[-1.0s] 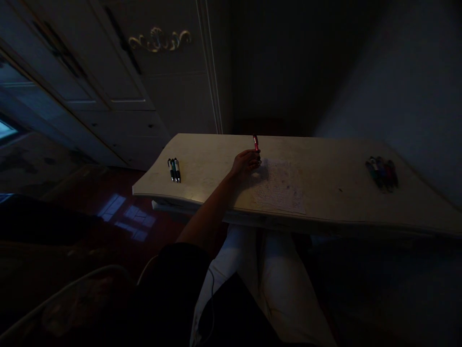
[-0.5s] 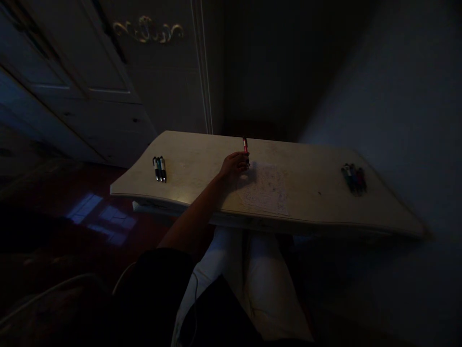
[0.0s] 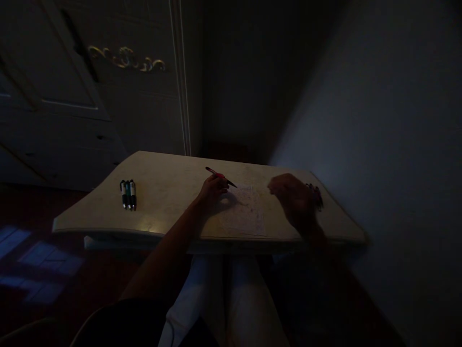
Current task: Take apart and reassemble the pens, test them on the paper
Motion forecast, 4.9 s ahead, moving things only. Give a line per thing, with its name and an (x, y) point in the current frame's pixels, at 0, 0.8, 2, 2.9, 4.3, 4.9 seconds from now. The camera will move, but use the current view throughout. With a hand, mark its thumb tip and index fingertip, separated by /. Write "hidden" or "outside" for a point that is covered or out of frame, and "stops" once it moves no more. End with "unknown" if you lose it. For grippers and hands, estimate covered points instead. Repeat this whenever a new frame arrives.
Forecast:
red pen (barrel): (219, 176) (223, 174) (230, 173) (230, 171) (236, 175) (237, 179)
left hand: (226, 180)/(223, 179) (230, 175)/(227, 174) (220, 163)/(227, 169) (232, 168)/(229, 168) (235, 172)/(232, 175) (239, 183)/(236, 179)
right hand: (266, 184)/(262, 187) (251, 166)/(245, 179) (243, 175)/(244, 186) (244, 173)/(243, 184) (250, 170)/(252, 182) (251, 168)/(251, 182)

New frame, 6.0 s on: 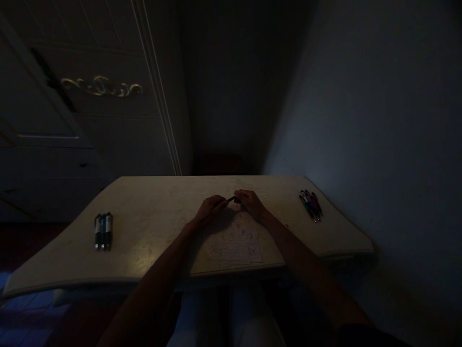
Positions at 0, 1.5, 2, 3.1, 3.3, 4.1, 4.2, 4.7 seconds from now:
left hand: (228, 202)/(228, 206) (225, 204)/(229, 205) (223, 205)/(227, 205) (222, 205)/(225, 205) (224, 204)/(224, 204) (222, 193)/(221, 201) (222, 192)/(221, 198) (224, 193)/(220, 196)
right hand: (235, 191)/(236, 202) (233, 195)/(237, 205) (231, 198)/(231, 205) (233, 202)/(232, 204) (232, 203)/(230, 204) (237, 195)/(238, 195) (237, 195)/(238, 193) (239, 191)/(240, 193)

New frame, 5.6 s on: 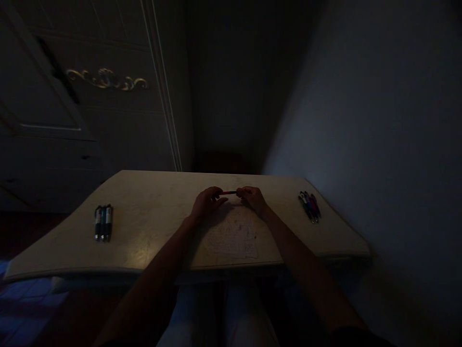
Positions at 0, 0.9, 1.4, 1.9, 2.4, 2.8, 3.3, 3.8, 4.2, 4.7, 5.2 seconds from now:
left hand: (227, 198)/(222, 193) (227, 199)/(227, 201) (224, 198)/(225, 197) (223, 202)/(226, 197) (222, 197)/(222, 197) (222, 196)/(223, 198) (220, 195)/(220, 195) (217, 193)/(219, 192) (219, 193)/(220, 192) (222, 195)/(223, 194) (225, 197)/(227, 197)
right hand: (237, 189)/(238, 196) (234, 195)/(234, 193) (236, 195)/(236, 192) (233, 199)/(232, 198) (238, 195)/(236, 195) (237, 194)/(234, 196) (241, 190)/(239, 189) (247, 196)/(242, 195) (245, 198)/(241, 192) (234, 196)/(230, 190) (231, 200)/(229, 200)

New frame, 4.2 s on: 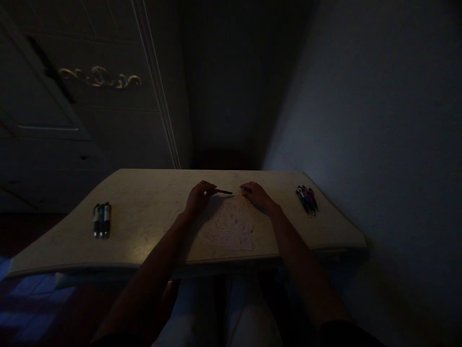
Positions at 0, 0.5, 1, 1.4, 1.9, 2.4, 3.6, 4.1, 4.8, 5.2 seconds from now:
left hand: (216, 190)/(217, 189) (219, 191)/(220, 191) (221, 193)/(223, 193) (225, 192)/(224, 196) (222, 189)/(217, 180) (217, 185)/(216, 198) (218, 185)/(217, 192) (213, 181)/(218, 191) (215, 182)/(213, 195) (217, 189)/(216, 188)
right hand: (243, 193)/(239, 188) (230, 192)/(227, 186) (228, 196)/(227, 196) (233, 193)/(229, 196) (232, 189)/(231, 189) (232, 191)/(231, 190) (233, 188)/(233, 188) (234, 188)/(235, 187) (235, 190)/(235, 187) (239, 191)/(238, 190)

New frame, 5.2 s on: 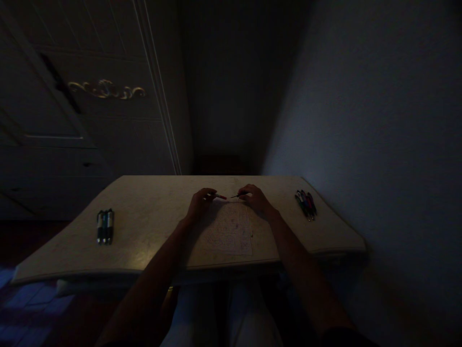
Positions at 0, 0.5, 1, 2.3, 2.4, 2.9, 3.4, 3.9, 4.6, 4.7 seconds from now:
black pen grip section: (243, 194) (245, 195) (243, 195) (245, 195) (246, 195) (249, 193) (251, 204) stops
thin ink refill: (234, 197) (233, 199) (231, 200) (227, 203) stops
left hand: (217, 194)/(216, 193) (215, 196)/(216, 194) (220, 203)/(221, 198) (217, 204)/(220, 203) (217, 204)/(219, 203) (219, 203)/(220, 203) (203, 194)/(209, 190) (208, 195)/(212, 195) (214, 199)/(215, 195) (213, 196)/(214, 194)
right hand: (239, 196)/(238, 195) (241, 197)/(239, 196) (239, 198)/(238, 195) (243, 197)/(240, 196) (242, 196)/(241, 194) (248, 195)/(245, 192) (263, 176)/(262, 190) (255, 179)/(260, 193) (256, 179)/(260, 192) (252, 180)/(258, 193)

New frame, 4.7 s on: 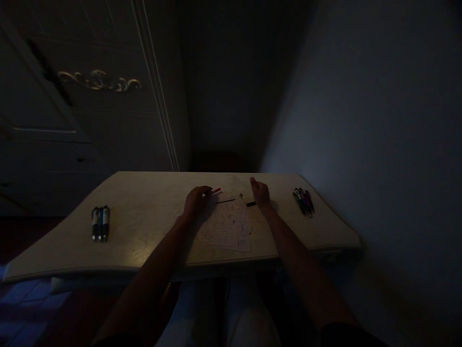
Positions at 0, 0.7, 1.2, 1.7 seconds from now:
black pen grip section: (251, 204) (245, 203) (242, 203) (236, 199)
left hand: (211, 193)/(213, 191) (204, 193)/(208, 192) (207, 189)/(210, 190) (225, 203)/(226, 199)
right hand: (251, 177)/(256, 190) (234, 196)/(246, 201) (239, 208)/(237, 210) (227, 200)/(226, 201)

